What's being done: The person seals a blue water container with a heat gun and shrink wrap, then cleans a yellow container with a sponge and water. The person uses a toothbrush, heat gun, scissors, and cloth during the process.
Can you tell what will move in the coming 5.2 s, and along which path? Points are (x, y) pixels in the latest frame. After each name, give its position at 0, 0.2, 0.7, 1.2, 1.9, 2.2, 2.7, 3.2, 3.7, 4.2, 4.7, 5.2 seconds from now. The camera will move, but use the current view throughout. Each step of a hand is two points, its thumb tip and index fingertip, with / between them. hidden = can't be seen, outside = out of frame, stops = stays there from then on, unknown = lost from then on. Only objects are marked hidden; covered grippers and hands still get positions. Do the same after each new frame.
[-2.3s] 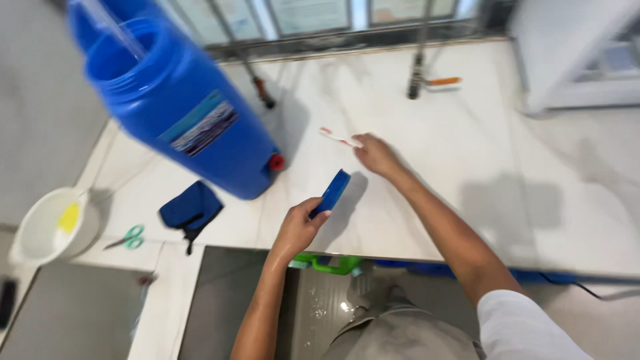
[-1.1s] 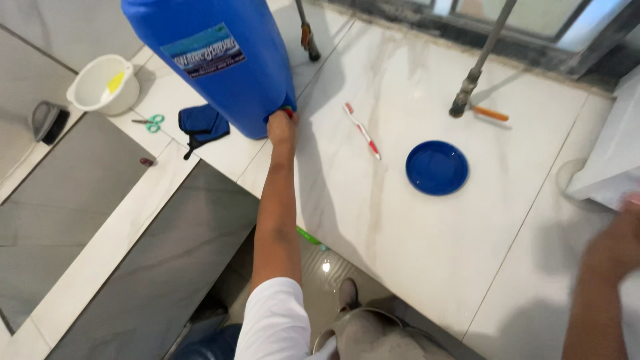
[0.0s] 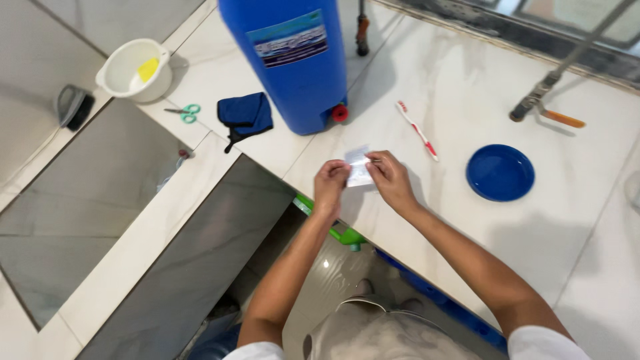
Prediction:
red and black heat gun: hidden hidden hidden hidden hidden hidden (560, 132) (453, 147) (420, 147) (410, 138) (414, 136) (411, 145)
small printed shrink seal: (358, 167) (290, 175) (296, 177) (410, 152) (446, 131) (353, 120) (340, 111) (340, 114) stops
left hand: (347, 166)/(346, 162) (283, 178)/(283, 177) (289, 176)/(291, 177) (394, 145)/(394, 149) (430, 130)/(427, 126) (358, 134)/(356, 121) (343, 119)/(346, 115) (351, 135)/(351, 126) (334, 117)/(339, 114) (335, 118)/(344, 116) (334, 120)/(344, 118) (329, 118)/(339, 113)
right hand: (370, 161)/(369, 153) (346, 125)/(336, 112) (331, 98)/(339, 118) (565, 77)/(577, 61) outside unknown

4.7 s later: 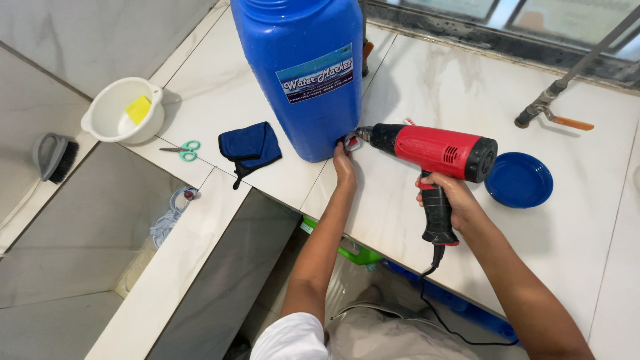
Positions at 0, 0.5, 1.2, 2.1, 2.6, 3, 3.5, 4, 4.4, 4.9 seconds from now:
red and black heat gun: (432, 151) (432, 161) (434, 172) (444, 170) outside outside hidden hidden hidden hidden
left hand: (338, 142)/(347, 138) (334, 140)/(341, 133) (327, 140)/(337, 143) (330, 138)/(338, 128) (400, 133)/(391, 121) (494, 147)/(508, 136) (323, 135)/(317, 113) outside outside (140, 217)/(143, 206)
right hand: (424, 180)/(421, 178) (423, 186)/(420, 185) (427, 185)/(418, 183) (434, 191)/(416, 186) outside outside (335, 149)/(322, 127) (86, 289)/(75, 282) (89, 289)/(83, 282) (212, 215)/(207, 203)

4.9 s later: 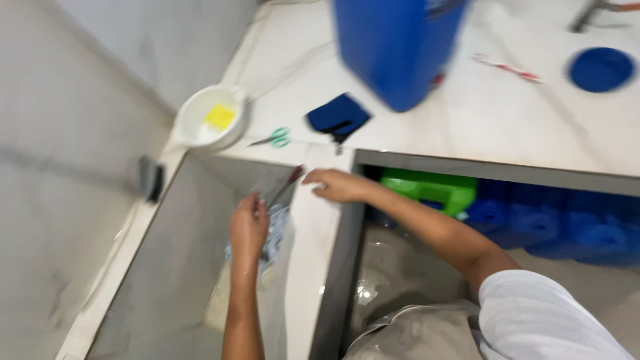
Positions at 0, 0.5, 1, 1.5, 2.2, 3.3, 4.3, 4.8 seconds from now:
round blue lid: (601, 69) (582, 74) (616, 39) outside outside outside outside outside
left hand: (261, 201)/(258, 192) (565, 111)/(568, 92) (599, 59)/(589, 60) outside outside outside outside outside
right hand: (316, 192)/(305, 184) outside outside outside outside outside unknown

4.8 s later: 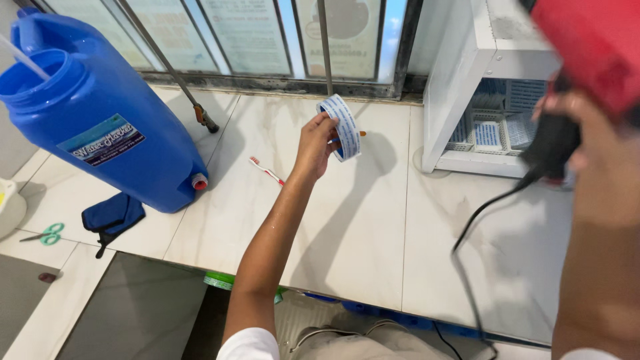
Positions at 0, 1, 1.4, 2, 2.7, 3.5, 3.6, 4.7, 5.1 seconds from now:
round blue lid: (336, 129) (295, 122) (305, 117) (301, 138) (293, 132) (270, 131) (269, 130) (270, 133) (280, 170)
red and black heat gun: (590, 60) (419, 217) (430, 216) (436, 195) (402, 215) (388, 233) (385, 231) (336, 220) (334, 186)
large printed shrink band: (344, 126) (298, 117) (300, 127) (282, 137) (279, 134) (272, 119) (271, 119) (274, 130) (284, 171)
left hand: (335, 120)/(341, 119) (285, 110)/(291, 107) (272, 108)/(281, 108) (272, 135)/(282, 124) (264, 127)/(277, 122) (245, 134)/(264, 114) (243, 132)/(262, 112) (292, 164)/(304, 148) (298, 192)/(303, 182)
right hand: (553, 102)/(552, 87) (400, 230)/(397, 220) (416, 230)/(407, 224) (431, 208)/(414, 206) (409, 220)/(397, 214) (391, 237)/(391, 224) (387, 237)/(388, 226) (384, 221)/(381, 209) (383, 208)/(380, 202)

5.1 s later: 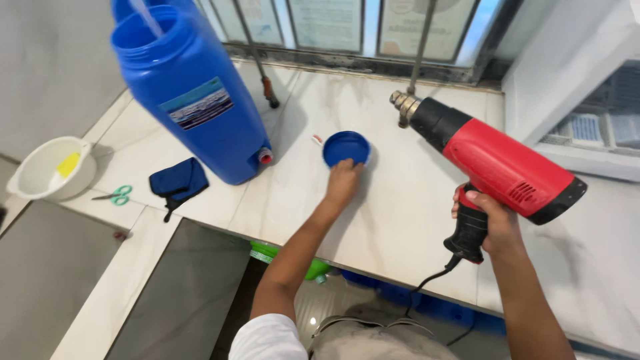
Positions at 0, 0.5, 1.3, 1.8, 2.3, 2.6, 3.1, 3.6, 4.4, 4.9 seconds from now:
red and black heat gun: (492, 162) outside outside outside (375, 27) outside outside outside outside outside
large printed shrink band: (349, 151) (346, 165) stops
small printed shrink seal: hidden hidden outside (503, 90) (80, 65) (84, 12) outside outside stops
left hand: (357, 174)/(363, 164) (546, 171)/(549, 166) outside (455, 97)/(453, 95) (113, 72)/(112, 80) (115, 18)/(115, 25) outside outside outside outside
right hand: (470, 196)/(464, 190) outside outside (624, 215)/(595, 188) (388, 83)/(372, 79) (335, 20)/(327, 15) outside outside outside outside

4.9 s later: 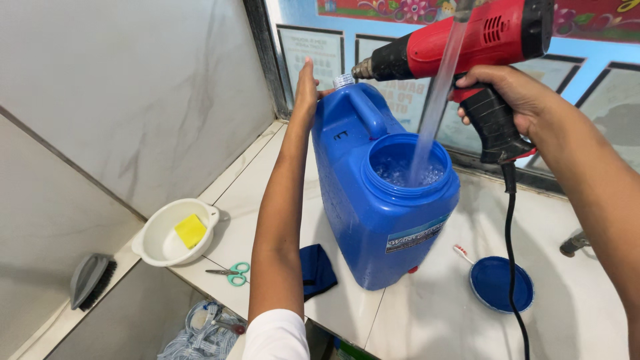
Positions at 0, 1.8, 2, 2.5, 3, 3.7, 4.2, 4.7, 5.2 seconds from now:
round blue lid: (501, 284) (488, 262) (414, 270) (304, 201) (327, 188) (344, 138) (345, 138) (343, 139) (394, 148)
large printed shrink band: (500, 290) (490, 266) (411, 267) (322, 197) (332, 187) (344, 132) (344, 132) (342, 135) (405, 155)
orange valve lever: (415, 190) (415, 190) (415, 190) (432, 200) (444, 202) (431, 193) (429, 190) (426, 200) (459, 216)
left hand: (305, 56)/(307, 61) (483, 291)/(475, 284) (398, 293)/(391, 281) (288, 213)/(293, 204) (331, 193)/(315, 183) (352, 160)/(324, 130) (354, 163)/(323, 130) (351, 164)/(320, 132) (416, 174)/(393, 140)
right hand: (462, 82)/(458, 83) (625, 223)/(622, 204) (479, 206)/(471, 187) (398, 190)/(393, 179) (418, 197)/(419, 187) (405, 198)/(413, 173) (405, 194)/(403, 180) (423, 213)/(429, 187) (432, 118)/(414, 102)

